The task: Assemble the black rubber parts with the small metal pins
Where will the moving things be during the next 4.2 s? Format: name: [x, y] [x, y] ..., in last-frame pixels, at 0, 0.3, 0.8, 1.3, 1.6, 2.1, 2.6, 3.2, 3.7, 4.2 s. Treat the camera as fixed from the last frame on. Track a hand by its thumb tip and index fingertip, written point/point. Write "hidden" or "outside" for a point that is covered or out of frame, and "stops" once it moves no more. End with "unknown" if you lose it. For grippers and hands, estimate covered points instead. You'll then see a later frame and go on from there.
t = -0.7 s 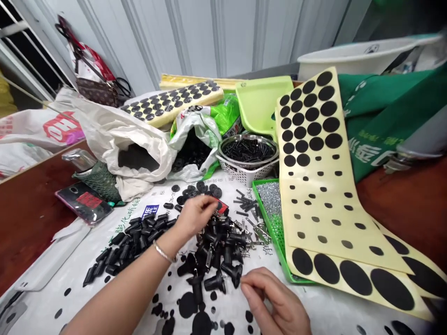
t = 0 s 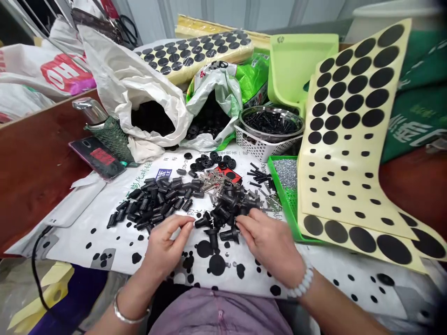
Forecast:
black round rubber disc: hidden hidden hidden hidden hidden hidden [236, 159] [224, 229] [206, 270] [207, 269]
small metal pin: hidden hidden hidden hidden [229, 212] [262, 212] [260, 214] [241, 230] hidden hidden
left hand: [191, 224]/[195, 223] [189, 242]/[194, 239] [188, 243]/[193, 240] [189, 243]/[194, 240] [187, 242]/[193, 241] [216, 175]/[217, 175] [238, 163]/[235, 159] [228, 234]/[228, 213] [215, 273]/[216, 254] [213, 278]/[218, 249]
right hand: [241, 221]/[239, 223] [242, 219]/[246, 226] [249, 219]/[253, 226] [238, 218]/[240, 228] [233, 214]/[231, 215] [263, 199]/[260, 196] [265, 207]/[263, 209] [256, 234]/[252, 229] [224, 279]/[205, 278] [219, 279]/[208, 277]

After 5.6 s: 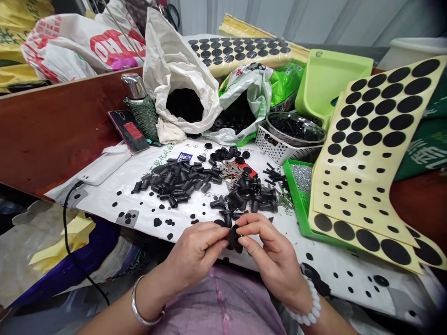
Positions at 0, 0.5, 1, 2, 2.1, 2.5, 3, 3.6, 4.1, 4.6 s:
black round rubber disc: [234, 239] [238, 239] [233, 241] [268, 226] [265, 232] [243, 248] [231, 255] [226, 242] [233, 244] [243, 240]
black rubber cylinder: hidden hidden hidden [224, 211] [231, 227] [229, 244] [220, 249] [217, 241] [224, 243] [234, 241]
left hand: [226, 242]/[235, 238] [224, 237]/[235, 234] [225, 237]/[236, 237] [223, 214]/[226, 206] [229, 229]/[235, 221] [228, 249]/[238, 241] [223, 251]/[233, 249] [213, 246]/[224, 238] [221, 247]/[232, 240] [229, 243]/[241, 237]
right hand: [245, 237]/[239, 237] [242, 251]/[238, 222] [242, 247]/[239, 233] [277, 230]/[276, 225] [274, 234]/[273, 228] [256, 249]/[249, 245] [239, 267]/[227, 240] [221, 262]/[224, 225] [230, 241]/[236, 247] [238, 246]/[239, 237]

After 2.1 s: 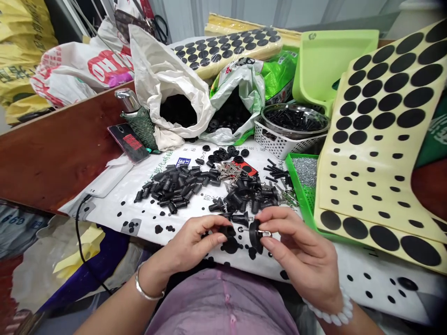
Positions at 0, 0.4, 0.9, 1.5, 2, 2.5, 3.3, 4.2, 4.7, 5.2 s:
black round rubber disc: [256, 236] [235, 255] [223, 262] [221, 248] [228, 249] [238, 244] hidden hidden hidden hidden
black rubber cylinder: [226, 232] [222, 250] [212, 256] [213, 247] [219, 249] [229, 246] hidden hidden hidden hidden
black round rubber disc: hidden hidden hidden hidden hidden hidden hidden [208, 188] [196, 194] [190, 203]
left hand: [223, 234]/[230, 226] [221, 255]/[232, 247] [214, 259]/[227, 255] [209, 252]/[219, 243] [216, 253]/[227, 245] [225, 248]/[237, 242] [228, 234]/[228, 211] [199, 180]/[211, 178] [188, 188]/[198, 184] [189, 201]/[196, 195]
right hand: [266, 238]/[263, 233] [247, 255]/[238, 252] [231, 275]/[216, 247] [211, 270]/[216, 231] [221, 248]/[232, 253] [232, 252]/[234, 242] [243, 161]/[247, 162] [215, 170]/[218, 166] [229, 164]/[230, 160] [210, 176]/[211, 181]

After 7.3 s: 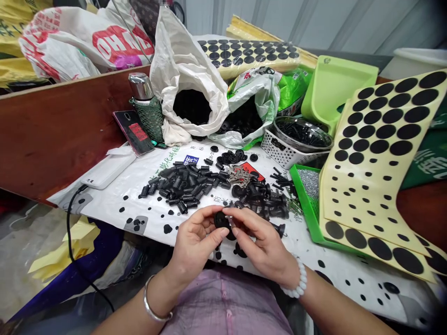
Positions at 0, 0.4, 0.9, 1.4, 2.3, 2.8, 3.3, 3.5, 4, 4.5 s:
black round rubber disc: [222, 221] [224, 230] [228, 233] [226, 228] [232, 235] [226, 238] [229, 241] [230, 243] [234, 248] [249, 235]
small metal pin: [230, 221] [236, 217] [232, 226] [233, 230] hidden hidden hidden hidden hidden hidden
left hand: [226, 228]/[220, 208] [220, 221]/[233, 222] [222, 224]/[236, 231] [228, 233]/[228, 215] [231, 238]/[233, 227] [219, 238]/[229, 237] [221, 239]/[232, 241] [224, 240]/[233, 246] [227, 246]/[231, 256] [206, 215]/[206, 206]
right hand: [238, 230]/[226, 211] [250, 217]/[250, 212] [243, 228]/[242, 225] [242, 238]/[242, 237] [241, 234]/[236, 236] [232, 245]/[228, 232] [226, 254]/[228, 228] [226, 263]/[232, 228] [241, 247]/[237, 245] [255, 237]/[253, 235]

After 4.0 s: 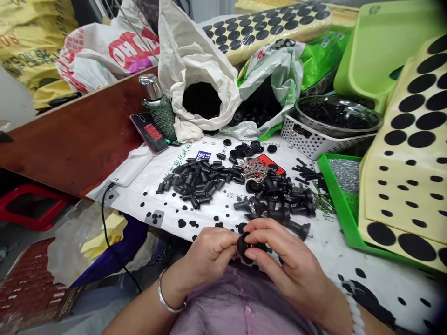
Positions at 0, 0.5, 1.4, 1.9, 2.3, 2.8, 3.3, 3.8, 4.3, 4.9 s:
black round rubber disc: [245, 248] [262, 234] [259, 238] [247, 249] [251, 251] [249, 245] [248, 246] [280, 224] hidden hidden
black rubber cylinder: hidden hidden [231, 232] [235, 247] [240, 248] [239, 246] [240, 244] [267, 222] hidden hidden
left hand: [239, 244]/[243, 255] [216, 211]/[217, 202] [229, 236]/[235, 228] [236, 251]/[240, 245] [241, 250]/[242, 243] [237, 251]/[241, 244] [238, 234]/[243, 240] [250, 222]/[252, 201] [265, 233]/[259, 204] [248, 216]/[242, 190]
right hand: [252, 247]/[247, 245] [269, 237]/[267, 235] [273, 245]/[269, 244] [256, 251]/[250, 251] [262, 264]/[244, 242] [248, 269]/[240, 229] [248, 266]/[243, 230] [283, 226]/[274, 211] [292, 184]/[290, 175] [268, 150]/[269, 146]

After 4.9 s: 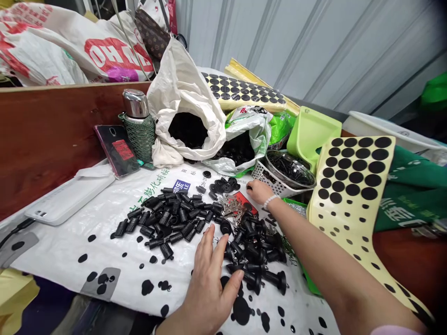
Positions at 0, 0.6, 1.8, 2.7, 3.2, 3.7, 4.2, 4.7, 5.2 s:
black round rubber disc: hidden [214, 262] [207, 262] [214, 282] [227, 283] [239, 291] [240, 313] [245, 320] [243, 322]
small metal pin: hidden hidden [234, 233] [220, 280] [234, 283] [248, 288] hidden hidden hidden
left hand: [234, 271]/[227, 237] [206, 246]/[220, 242] [199, 252]/[211, 252] [213, 271]/[216, 270] [233, 290]/[232, 270] [238, 296]/[235, 277] [228, 308]/[233, 328] [235, 318]/outside [233, 311]/[237, 332]
right hand: [243, 188]/[244, 184] [211, 271]/[207, 241] [239, 229]/[236, 232] [231, 285]/[226, 293] [238, 285]/[230, 286] [252, 290]/[244, 294] outside/[234, 300] outside/[235, 309] outside/[237, 302]

